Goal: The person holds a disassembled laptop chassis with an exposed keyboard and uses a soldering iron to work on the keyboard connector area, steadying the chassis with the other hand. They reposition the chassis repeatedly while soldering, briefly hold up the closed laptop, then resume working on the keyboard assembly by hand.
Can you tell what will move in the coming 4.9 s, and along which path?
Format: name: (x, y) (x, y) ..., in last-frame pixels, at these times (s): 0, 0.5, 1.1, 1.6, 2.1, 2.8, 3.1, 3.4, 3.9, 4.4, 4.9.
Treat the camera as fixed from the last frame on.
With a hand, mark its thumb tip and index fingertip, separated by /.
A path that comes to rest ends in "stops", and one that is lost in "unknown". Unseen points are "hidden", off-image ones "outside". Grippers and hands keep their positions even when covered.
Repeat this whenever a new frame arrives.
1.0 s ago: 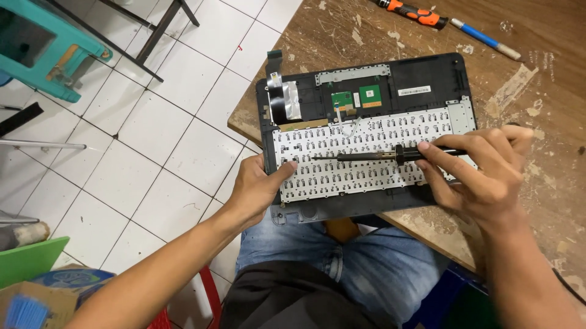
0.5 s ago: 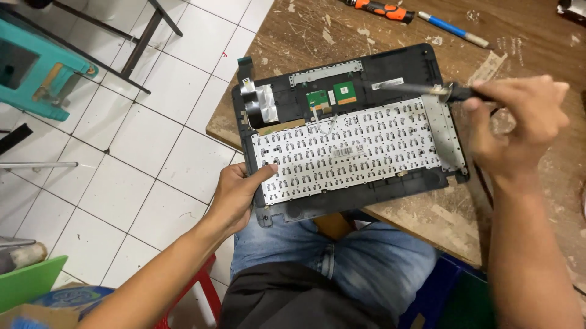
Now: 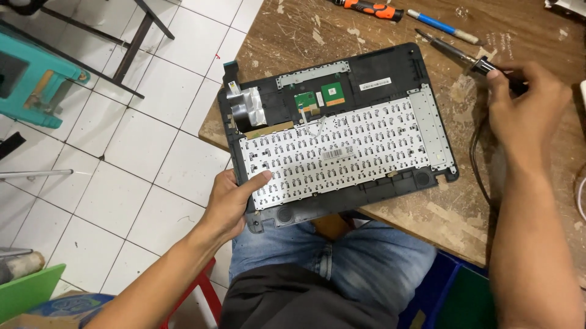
laptop top case with keyboard: (336, 137) (335, 137) (336, 137) (338, 142) (347, 153) (339, 173) (334, 179) (332, 180) (333, 179) (333, 181) (355, 134)
black soldering iron: (483, 66) (486, 64) (493, 76) stops
left hand: (271, 175)/(273, 163) (263, 172)/(270, 165) (262, 172)/(269, 165) (267, 174)/(269, 162) (273, 198)/(275, 187) (223, 128)/(229, 121) (227, 128)/(230, 123) (231, 140)/(230, 127) (209, 139)/(214, 131) (214, 146)/(215, 139) (206, 124)/(194, 135)
right hand: (491, 77)/(498, 69) (499, 66)/(515, 69) (513, 69)/(516, 75) (409, 127)/(440, 96) (443, 144)/(457, 111) (473, 234)/(483, 200) (464, 218)/(472, 205) (469, 212)/(472, 203) (461, 230)/(477, 208) (470, 209)/(480, 211) (460, 170)/(510, 156)

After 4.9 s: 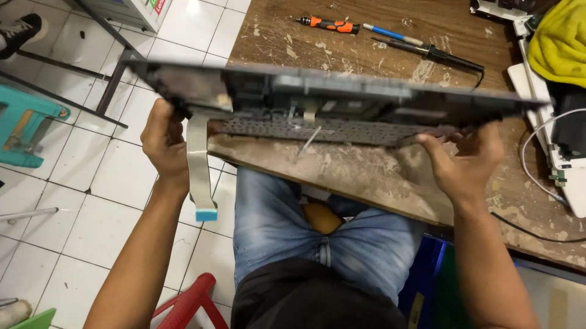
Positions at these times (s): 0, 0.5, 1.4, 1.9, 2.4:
laptop top case with keyboard: (325, 108) (313, 129) (317, 130) stops
left hand: (192, 115)/(181, 124) (239, 121)/(218, 99) (332, 168)/(323, 135) (335, 166)/(319, 129) (335, 164)/(318, 133)
right hand: (419, 130)/(455, 111) (388, 138)/(422, 103) (341, 114)/(338, 114) (333, 116)/(338, 122) (320, 121)/(334, 122)

